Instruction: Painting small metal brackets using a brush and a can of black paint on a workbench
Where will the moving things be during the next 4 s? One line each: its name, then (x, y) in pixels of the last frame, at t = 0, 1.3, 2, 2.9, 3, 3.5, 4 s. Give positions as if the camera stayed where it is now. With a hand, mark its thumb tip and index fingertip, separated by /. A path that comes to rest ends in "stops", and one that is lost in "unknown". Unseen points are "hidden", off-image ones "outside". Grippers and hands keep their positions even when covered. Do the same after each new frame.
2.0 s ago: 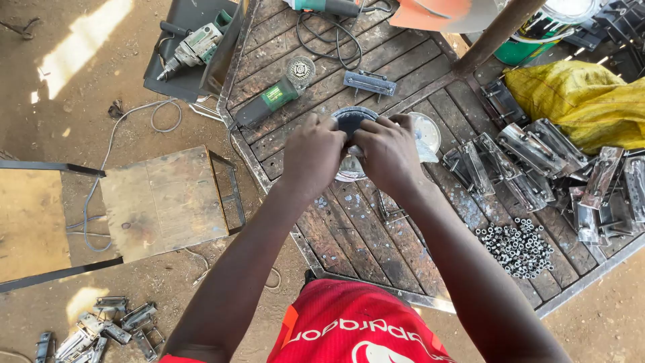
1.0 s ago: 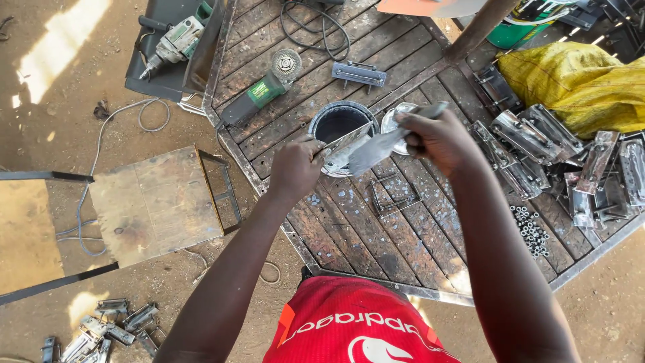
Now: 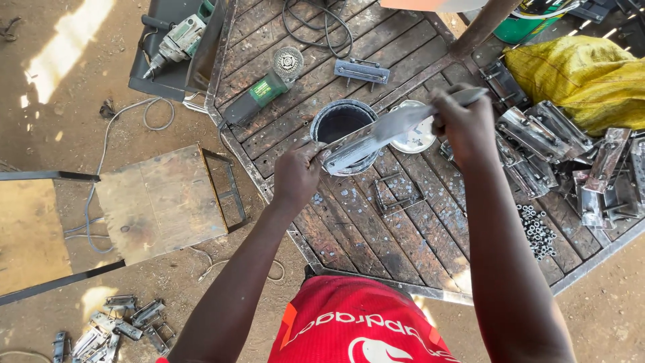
paint brush: (418, 114) (442, 112) (385, 124) (378, 139) (381, 137) (442, 120) (406, 124)
flat metal plate with two holes: (348, 149) (356, 146) (359, 147) (357, 142) (355, 140) (348, 140) (336, 137)
left hand: (321, 154)/(322, 151) (313, 147)/(321, 149) (321, 136)/(327, 148) (333, 145)/(337, 151) (330, 148)/(334, 153) (314, 151)/(319, 151) (316, 169)/(314, 172)
right hand: (433, 92)/(437, 101) (453, 104)/(451, 104) (395, 119)/(394, 113) (390, 120)/(392, 128) (389, 117)/(392, 127) (465, 104)/(462, 113) (427, 116)/(421, 112)

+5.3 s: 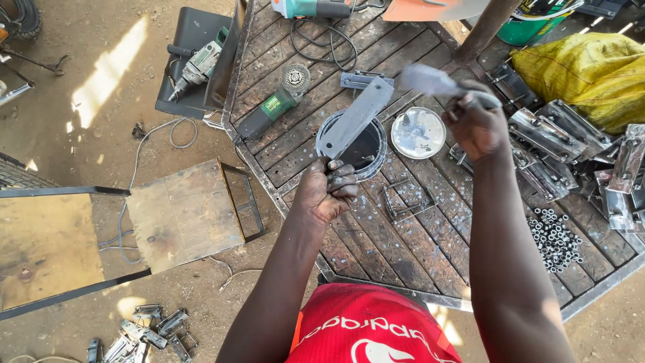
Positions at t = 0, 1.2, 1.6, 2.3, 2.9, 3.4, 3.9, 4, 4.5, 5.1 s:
paint brush: (445, 86) hidden (448, 206) (417, 175) (467, 145) (465, 138) (466, 140) (466, 141) (467, 141) (457, 150)
flat metal plate with two holes: (355, 118) (366, 170) (358, 173) (340, 128) (346, 124) (351, 123) (353, 124) (353, 124) (355, 124) (368, 130)
metal U-bolt: hidden (406, 204) (442, 174) (409, 131) (403, 143) (399, 142) (400, 146) (400, 147) (401, 147) (392, 143)
left hand: (337, 164)/(331, 165) (338, 190)/(343, 202) (335, 189)/(341, 190) (340, 173)/(335, 178) (338, 170)/(332, 172) (341, 171)/(336, 172) (341, 171)/(336, 172) (341, 171)/(337, 172) (343, 172)/(338, 174) (356, 178)/(349, 180)
right hand: (466, 94)/(463, 80) (402, 210)/(409, 202) (449, 178)/(445, 173) (415, 140)/(407, 134) (415, 160)/(407, 157) (405, 157)/(402, 155) (407, 164)/(401, 158) (409, 164)/(401, 158) (414, 163)/(403, 159) (404, 155)/(398, 153)

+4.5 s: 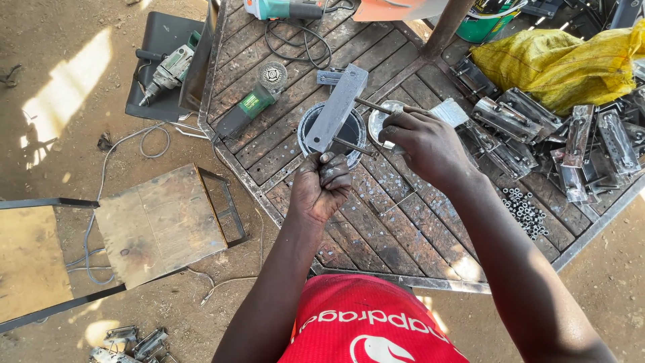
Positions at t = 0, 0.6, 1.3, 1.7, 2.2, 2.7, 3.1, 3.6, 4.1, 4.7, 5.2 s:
paint brush: (441, 117) (433, 126) (437, 148) (424, 163) (380, 219) (358, 231) (360, 242) (362, 250) (380, 238) (401, 222) (416, 218)
flat metal plate with two holes: (337, 109) (349, 113) (370, 182) (347, 186) (340, 183) (324, 196) (324, 206) (327, 209) (341, 202) (367, 195) (381, 192)
metal U-bolt: (381, 130) (372, 126) (352, 171) (347, 182) (341, 181) (325, 197) (325, 207) (330, 211) (340, 205) (363, 199) (378, 196)
left hand: (327, 156)/(323, 159) (340, 160)/(334, 163) (345, 194)/(342, 201) (336, 190)/(331, 202) (340, 218)/(350, 228) (337, 202)/(352, 207) (336, 204)/(346, 211) (341, 212)/(343, 211) (341, 217)/(345, 217) (360, 217)/(368, 220) (385, 195)/(388, 211)
right hand: (394, 143)/(384, 139) (385, 135)/(379, 133) (366, 153)/(353, 154) (370, 185)/(361, 181) (356, 191)/(354, 189) (340, 200)/(339, 203) (336, 209)/(336, 211) (342, 218)/(338, 216) (349, 206)/(350, 209) (370, 194)/(374, 200) (385, 189)/(392, 195)

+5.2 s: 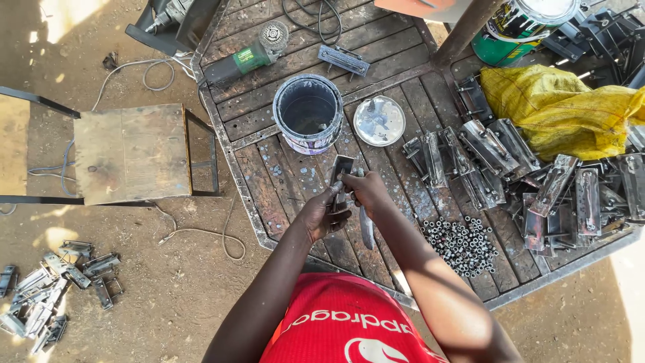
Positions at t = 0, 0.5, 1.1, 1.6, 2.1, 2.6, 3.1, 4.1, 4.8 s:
paint brush: (365, 214) (377, 206) (385, 165) (397, 163) (417, 161) (381, 147) (396, 135) (288, 111) (298, 62)
flat metal plate with two holes: (340, 179) (345, 183) (354, 171) (354, 173) (335, 179) (350, 196) (353, 198) (312, 205) (293, 181)
metal U-bolt: (336, 183) (338, 190) (346, 171) (347, 173) (327, 181) (344, 200) (351, 199) (312, 200) (293, 179)
left hand: (341, 183)/(342, 200) (342, 188)/(334, 208) (353, 168)/(322, 179) (352, 166)/(324, 177) (319, 158)/(320, 171) (320, 182)/(345, 212) (320, 177)/(353, 215) (281, 191)/(315, 213) (261, 162)/(286, 188)
right hand: (344, 177)/(350, 185) (374, 178)/(369, 191) (394, 148)/(390, 159) (402, 153)/(400, 160) (432, 153)/(427, 163) (379, 130)/(386, 142) (420, 122)/(412, 120) (290, 81)/(292, 88) (301, 50)/(305, 54)

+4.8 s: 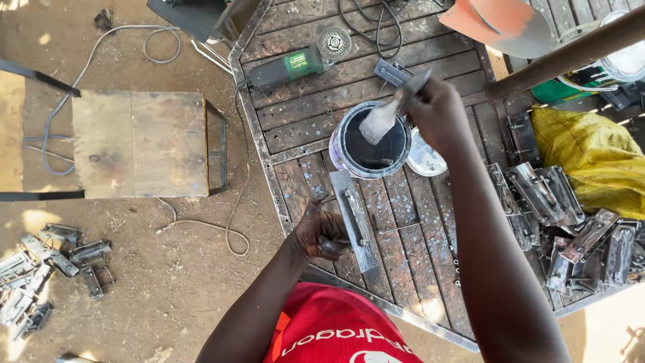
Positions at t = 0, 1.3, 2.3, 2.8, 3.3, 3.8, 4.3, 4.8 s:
paint brush: (393, 106) (428, 126) (432, 112) (446, 110) (452, 228) (437, 247) (494, 236) (478, 246)
flat metal plate with two holes: (354, 221) (380, 212) (384, 212) (389, 206) (369, 204) (367, 213) (407, 209) (424, 221)
metal U-bolt: (354, 218) (380, 210) (387, 208) (392, 204) (359, 206) (358, 218) (397, 216) (412, 234)
thin metal backing plate: (398, 228) (398, 228) (398, 228) (398, 228) (398, 228) (397, 224) (468, 208) (450, 221)
left hand: (317, 193)/(348, 229) (352, 180)/(375, 224) (359, 178)/(380, 228) (357, 171)/(381, 222) (338, 190)/(367, 228) (363, 217)/(359, 226) (399, 243)/(379, 201) (413, 259)/(400, 208)
right hand: (400, 94)/(402, 99) (453, 104)/(449, 111) (457, 92)/(447, 97) (464, 95)/(462, 98) (416, 219)/(418, 217) (403, 228)/(401, 224) (469, 210)/(467, 205) (453, 220)/(451, 218)

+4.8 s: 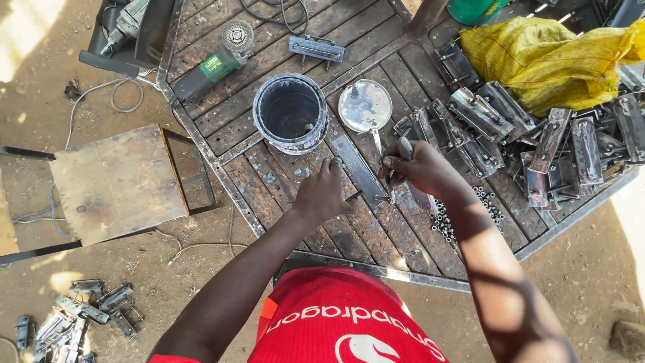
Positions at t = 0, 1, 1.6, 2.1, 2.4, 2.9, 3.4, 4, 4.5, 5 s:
paint brush: (415, 179) (438, 186) (428, 181) (423, 185) (417, 182) (410, 158) (439, 109) (391, 20) (404, 67) (459, 175)
flat metal plate with two holes: (359, 171) (391, 180) (398, 185) (399, 190) (395, 189) (393, 163) (373, 98) (335, 20) stops
metal U-bolt: (351, 188) (387, 191) (395, 190) (398, 192) (394, 191) (393, 162) (373, 97) (334, 21) stops
thin metal backing plate: (382, 163) (407, 181) (409, 185) (405, 190) (400, 189) (397, 160) (375, 94) (336, 17) (340, 22) (340, 22)
left hand: (357, 210)/(333, 166) (389, 213)/(367, 170) (392, 216)/(372, 174) (386, 222)/(376, 180) (383, 222)/(373, 178) (390, 200)/(369, 158) (348, 172)/(335, 160) (338, 177)/(319, 161) (331, 163)/(321, 171) (344, 190)/(336, 190)
right hand: (384, 162)/(383, 160) (406, 179)/(404, 178) (412, 185)/(411, 173) (407, 203)/(408, 188) (402, 200)/(403, 187) (394, 178)/(400, 162) (385, 116)/(392, 101) (347, 26)/(352, 17) (397, 77)/(402, 68) (425, 156)/(439, 144)

